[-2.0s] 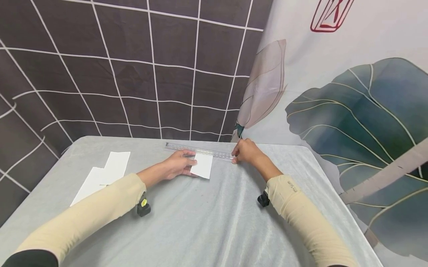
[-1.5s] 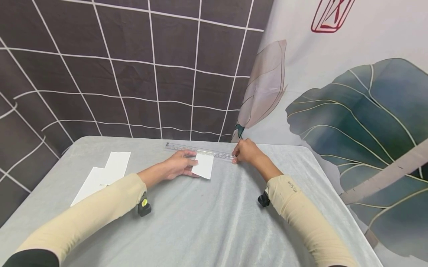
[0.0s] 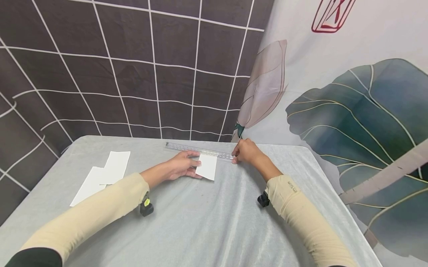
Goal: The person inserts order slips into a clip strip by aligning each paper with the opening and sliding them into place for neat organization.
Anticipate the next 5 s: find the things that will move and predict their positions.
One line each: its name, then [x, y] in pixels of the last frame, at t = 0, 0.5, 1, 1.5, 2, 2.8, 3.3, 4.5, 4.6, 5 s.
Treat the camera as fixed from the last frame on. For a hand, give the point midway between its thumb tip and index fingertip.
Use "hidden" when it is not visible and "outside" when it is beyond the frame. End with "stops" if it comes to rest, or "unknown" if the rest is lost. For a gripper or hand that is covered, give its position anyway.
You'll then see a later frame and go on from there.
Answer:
white paper order slip: [207, 166] [208, 166] [210, 166] [211, 167] [212, 167] [215, 168] [216, 168] [221, 170] stops
left hand: [203, 160] [204, 161] [206, 161] [207, 162] [208, 162] [210, 163] [212, 163] [216, 164] stops

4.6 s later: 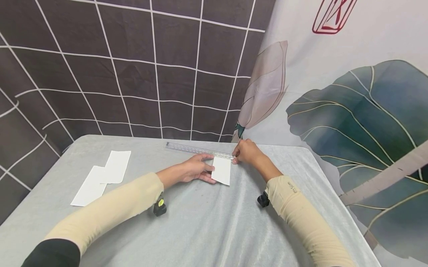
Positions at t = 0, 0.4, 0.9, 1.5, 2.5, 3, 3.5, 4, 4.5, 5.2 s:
left hand: [216, 164] [217, 165] [215, 165] [210, 167] [202, 171] [196, 172] [188, 167] [180, 162] [173, 161] [166, 159]

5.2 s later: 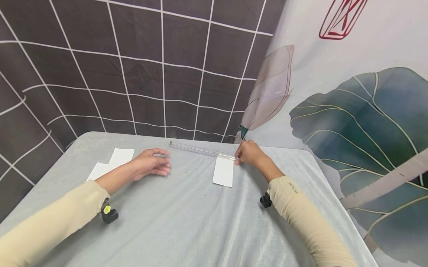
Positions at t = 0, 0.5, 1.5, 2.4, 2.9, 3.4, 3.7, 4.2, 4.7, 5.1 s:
white paper order slip: [120, 161] [120, 161] [120, 161] [120, 161] [120, 161] [120, 161] [120, 161] [128, 167] [125, 166] [124, 165]
left hand: [170, 158] [164, 157] [154, 156] [144, 155] [138, 155] [132, 156] [127, 156] [123, 158] [119, 156] [119, 157]

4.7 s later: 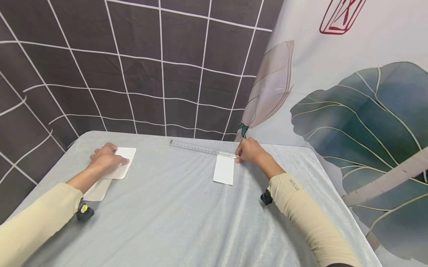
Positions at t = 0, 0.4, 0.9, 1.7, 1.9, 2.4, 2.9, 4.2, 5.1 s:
white paper order slip: [121, 164] [122, 163] [122, 162] [131, 160] [132, 159] [134, 158] [137, 157] [144, 157] [143, 159]
left hand: [120, 155] [120, 156] [121, 155] [124, 152] [124, 150] [126, 150] [131, 150] [137, 149] [144, 149]

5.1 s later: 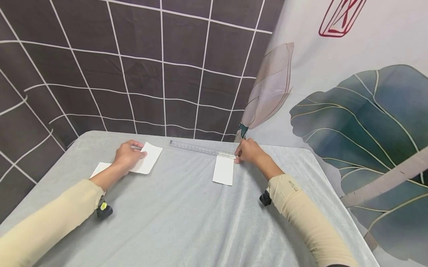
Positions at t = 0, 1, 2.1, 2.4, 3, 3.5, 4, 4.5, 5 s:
white paper order slip: [146, 159] [153, 158] [159, 156] [161, 156] [164, 156] [166, 156] stops
left hand: [144, 150] [151, 149] [158, 148] [159, 148] [162, 148] [164, 149] [165, 148] stops

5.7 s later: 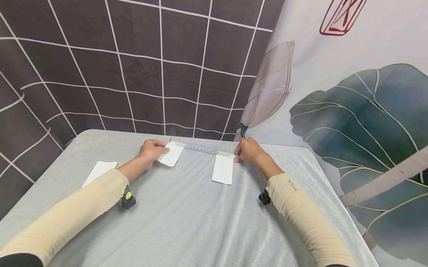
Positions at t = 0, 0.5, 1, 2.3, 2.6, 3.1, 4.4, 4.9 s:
white paper order slip: [171, 154] [173, 154] [174, 153] [177, 154] [178, 155] stops
left hand: [169, 148] [170, 148] [172, 149] [175, 150] [176, 150] stops

